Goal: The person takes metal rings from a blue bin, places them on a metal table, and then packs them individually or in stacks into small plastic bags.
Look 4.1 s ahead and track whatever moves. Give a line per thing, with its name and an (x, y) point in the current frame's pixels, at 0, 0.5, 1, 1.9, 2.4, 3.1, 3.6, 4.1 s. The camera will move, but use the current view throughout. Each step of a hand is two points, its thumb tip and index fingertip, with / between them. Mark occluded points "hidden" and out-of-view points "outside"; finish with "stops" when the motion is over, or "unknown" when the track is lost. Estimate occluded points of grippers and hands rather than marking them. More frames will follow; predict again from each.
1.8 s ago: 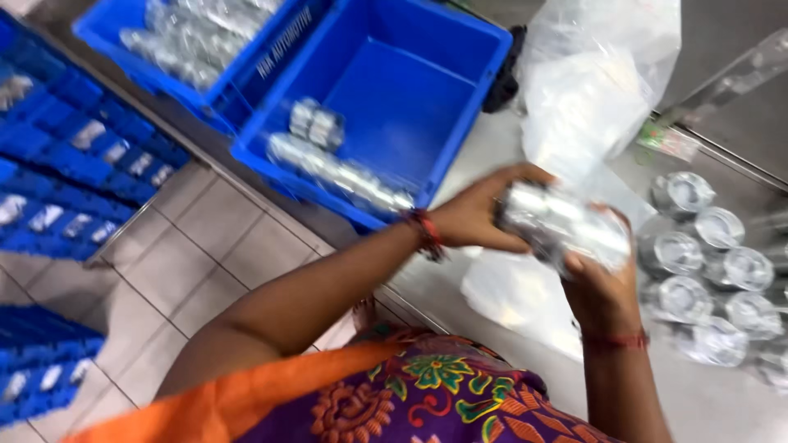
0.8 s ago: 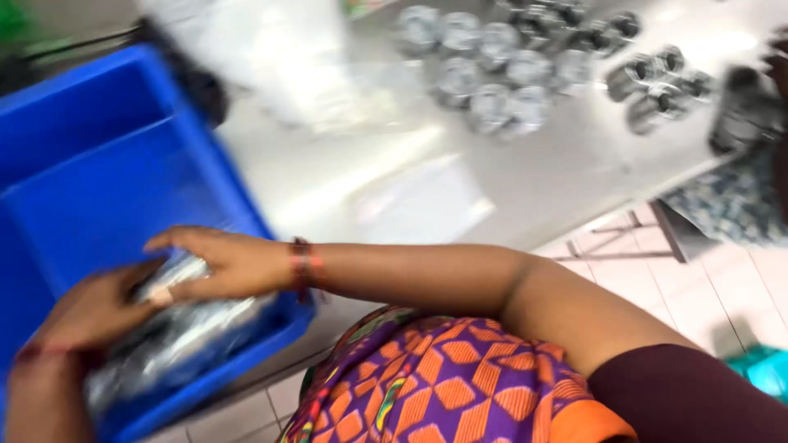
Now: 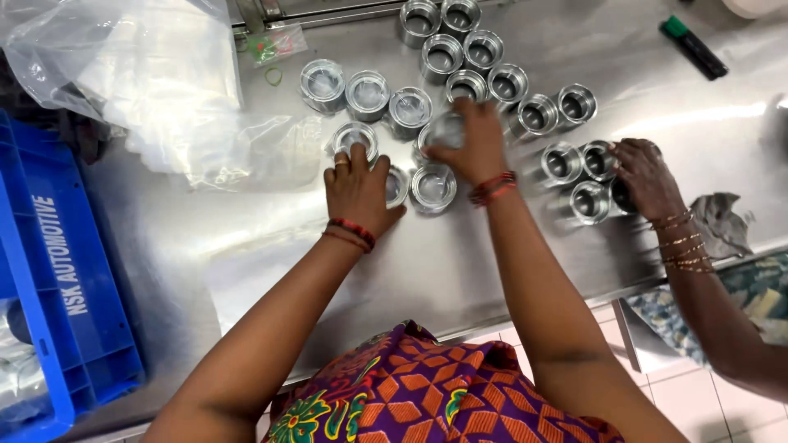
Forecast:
stack of bagged metal rings: (12, 330) (12, 330) (12, 330) (12, 330) (12, 330) outside (71, 362) (83, 362)
stack of bagged metal rings: (425, 172) (430, 172) (382, 230) (1, 318) outside stops
pair of bagged metal rings: (323, 84) (323, 84) (323, 84) (323, 84) (323, 84) (320, 64) (29, 260) (49, 382)
left hand: (398, 210)/(384, 165) (412, 208)/(418, 162) (395, 222)/(376, 175) outside/(1, 270) outside (83, 328)/(61, 285) (141, 332)/(143, 288) (136, 335)/(160, 290)
right hand: (422, 150)/(452, 105) (436, 174)/(435, 132) (410, 245)/(407, 197) outside (261, 186)/(271, 164) (325, 102)/(320, 49) (154, 252)/(100, 187) (152, 359)/(88, 323)

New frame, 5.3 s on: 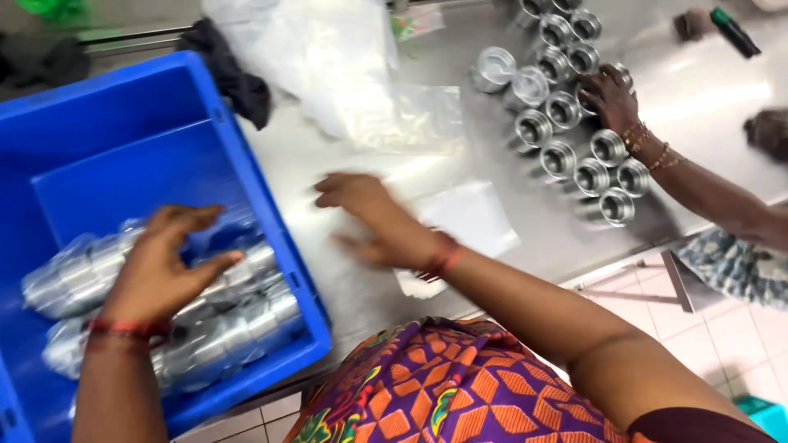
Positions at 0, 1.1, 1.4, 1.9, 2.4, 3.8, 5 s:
flat stack of small plastic bags: (458, 231) (487, 233) (503, 225) (488, 243) stops
metal ring: (558, 159) (558, 159) (558, 159) (537, 198) (541, 237) (529, 165) (529, 165)
metal ring: (532, 128) (532, 128) (532, 128) (532, 128) (532, 128) (546, 149) (562, 225)
left hand: (242, 276)/(229, 230) (413, 235)/(389, 217) (432, 253)/(433, 218) (498, 235)/(499, 230) (495, 230)/(493, 225) (512, 259)/(510, 250) (490, 241)/(486, 214)
right hand: (331, 242)/(315, 206) (494, 222)/(494, 188) (484, 233)/(510, 176) (517, 212)/(535, 178) (538, 258)/(526, 220) (515, 182)/(498, 136) (492, 235)/(500, 220)

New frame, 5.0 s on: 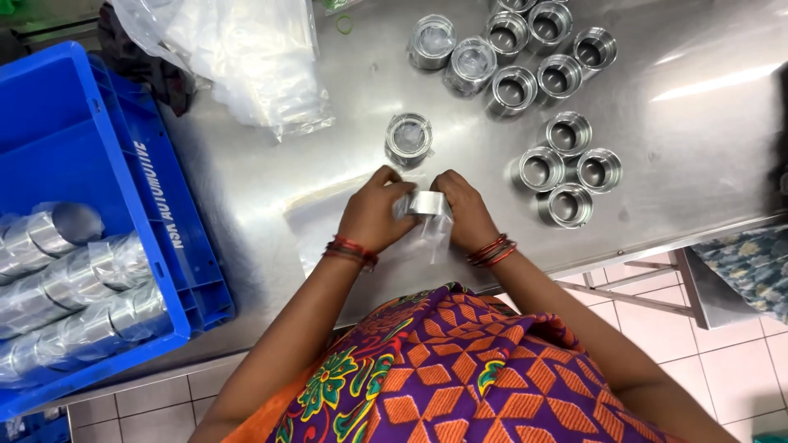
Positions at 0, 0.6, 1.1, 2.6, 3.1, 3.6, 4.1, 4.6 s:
metal ring: (427, 203) (440, 139) (409, 84) stops
metal ring: (540, 169) (540, 169) (470, 218) (454, 152) (438, 120) stops
metal ring: (513, 89) (513, 89) (513, 89) (513, 89) (477, 178) (433, 208) (423, 207) (402, 213)
left hand: (417, 219)/(413, 191) (422, 219)/(419, 214) (428, 221)/(422, 216) (422, 254)/(427, 247) (417, 211)/(417, 212) (424, 195)/(421, 190) (372, 224)/(368, 221) (362, 217)/(360, 214)
right hand: (428, 213)/(436, 196) (442, 184)/(458, 134) (469, 232)/(469, 163) (465, 187)/(457, 151) (470, 199)/(479, 156) (464, 218)/(459, 199) (415, 212)/(432, 173) (406, 222)/(409, 175)

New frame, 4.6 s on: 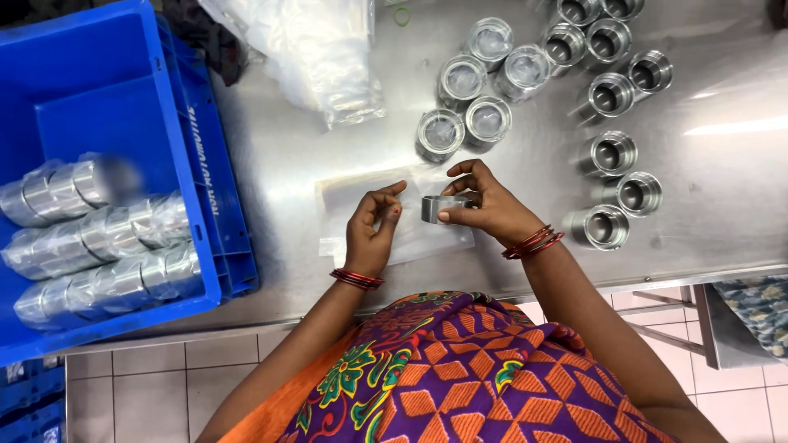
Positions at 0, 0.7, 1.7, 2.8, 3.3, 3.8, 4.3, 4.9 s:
metal ring: (442, 209) (415, 211) (537, 188) (480, 229) (463, 223) (463, 221) (489, 223) (465, 232)
left hand: (398, 208)/(397, 205) (386, 215)/(380, 214) (411, 222)/(420, 214) (441, 233)/(438, 222) (431, 225)/(431, 220) (430, 220)/(428, 214) (455, 221)/(461, 217) (443, 237)/(438, 216)
right hand: (443, 219)/(450, 174) (436, 225)/(432, 198) (431, 243)/(432, 188) (488, 252)/(479, 204) (475, 238)/(469, 198) (463, 225)/(466, 195) (447, 229)/(457, 199) (443, 253)/(453, 219)

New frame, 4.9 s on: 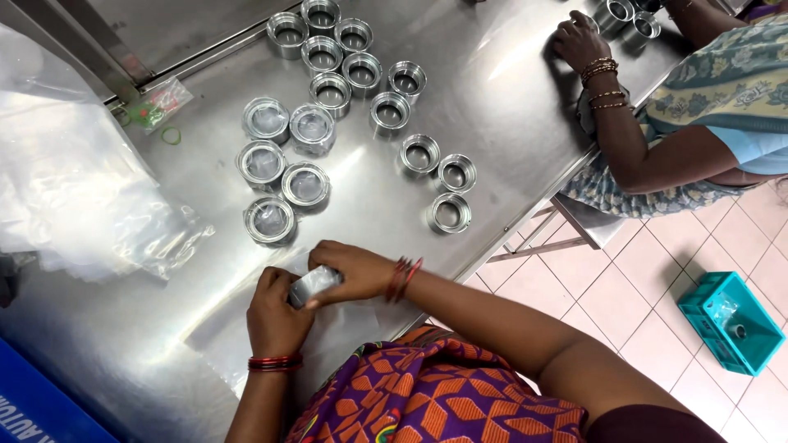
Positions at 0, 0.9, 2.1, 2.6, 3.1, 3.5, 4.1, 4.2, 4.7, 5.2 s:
metal ring: (314, 285) (310, 165) stops
metal ring: (451, 213) (377, 246) (283, 284) (291, 221) (261, 239) stops
metal ring: (457, 174) (457, 174) (457, 174) (457, 174) (369, 259) (333, 285) (304, 281) (347, 254) (315, 229) (315, 229)
metal ring: (420, 154) (420, 154) (420, 154) (420, 154) (420, 154) (420, 154) (420, 154) (420, 154) (410, 182) (351, 265)
left hand: (313, 293)/(297, 279) (321, 273)/(319, 273) (317, 280)/(307, 260) (306, 268)/(295, 266) (322, 280)/(319, 275) (335, 286)/(329, 283) (324, 277)/(317, 249) (327, 283)/(313, 257) (317, 279)/(315, 277) (327, 275)/(326, 272)
right hand: (318, 310)/(311, 274) (383, 258)/(395, 200) (326, 285)/(323, 256) (373, 209)/(345, 185) (382, 272)/(365, 232) (358, 293)/(327, 253) (353, 275)/(347, 252) (381, 254)/(375, 237) (409, 199)/(399, 156) (368, 281)/(352, 248)

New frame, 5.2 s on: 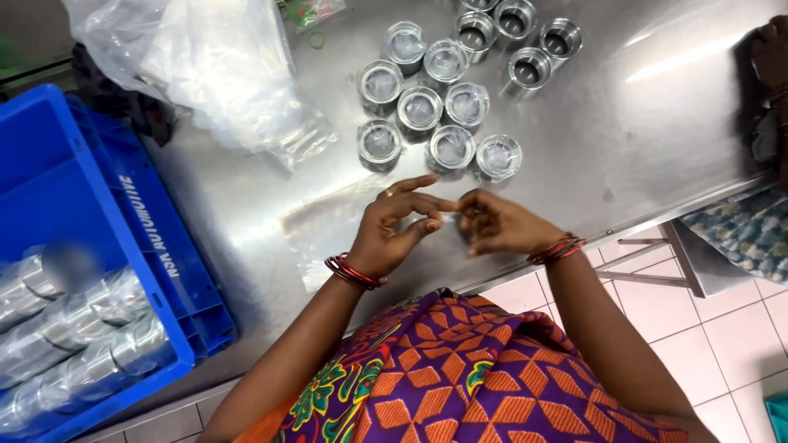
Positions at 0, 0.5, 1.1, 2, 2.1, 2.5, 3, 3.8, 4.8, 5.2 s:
metal ring: (465, 223) (421, 218) (464, 115) (462, 123) stops
metal ring: (529, 69) (529, 69) (529, 69) (449, 235) (443, 226) (428, 225) (410, 215) (408, 106) stops
metal ring: (560, 38) (560, 38) (560, 38) (560, 38) (560, 38) (560, 38) (560, 38) (558, 121) (407, 222) (442, 195)
left hand: (440, 224)/(439, 221) (412, 227)/(408, 209) (423, 237)/(423, 232) (421, 233)/(422, 226) (424, 230)/(424, 225) (413, 231)/(411, 222) (405, 221)/(398, 193) (412, 236)/(410, 237) (405, 242)/(395, 199) (437, 210)/(429, 169)
right hand: (466, 246)/(457, 209) (425, 228)/(435, 206) (474, 158)/(462, 128) (455, 232)/(465, 205) (463, 226)/(462, 196) (412, 226)/(422, 202) (411, 225)/(420, 202) (548, 148)/(552, 96) (412, 220)/(418, 205) (451, 209)/(449, 177)

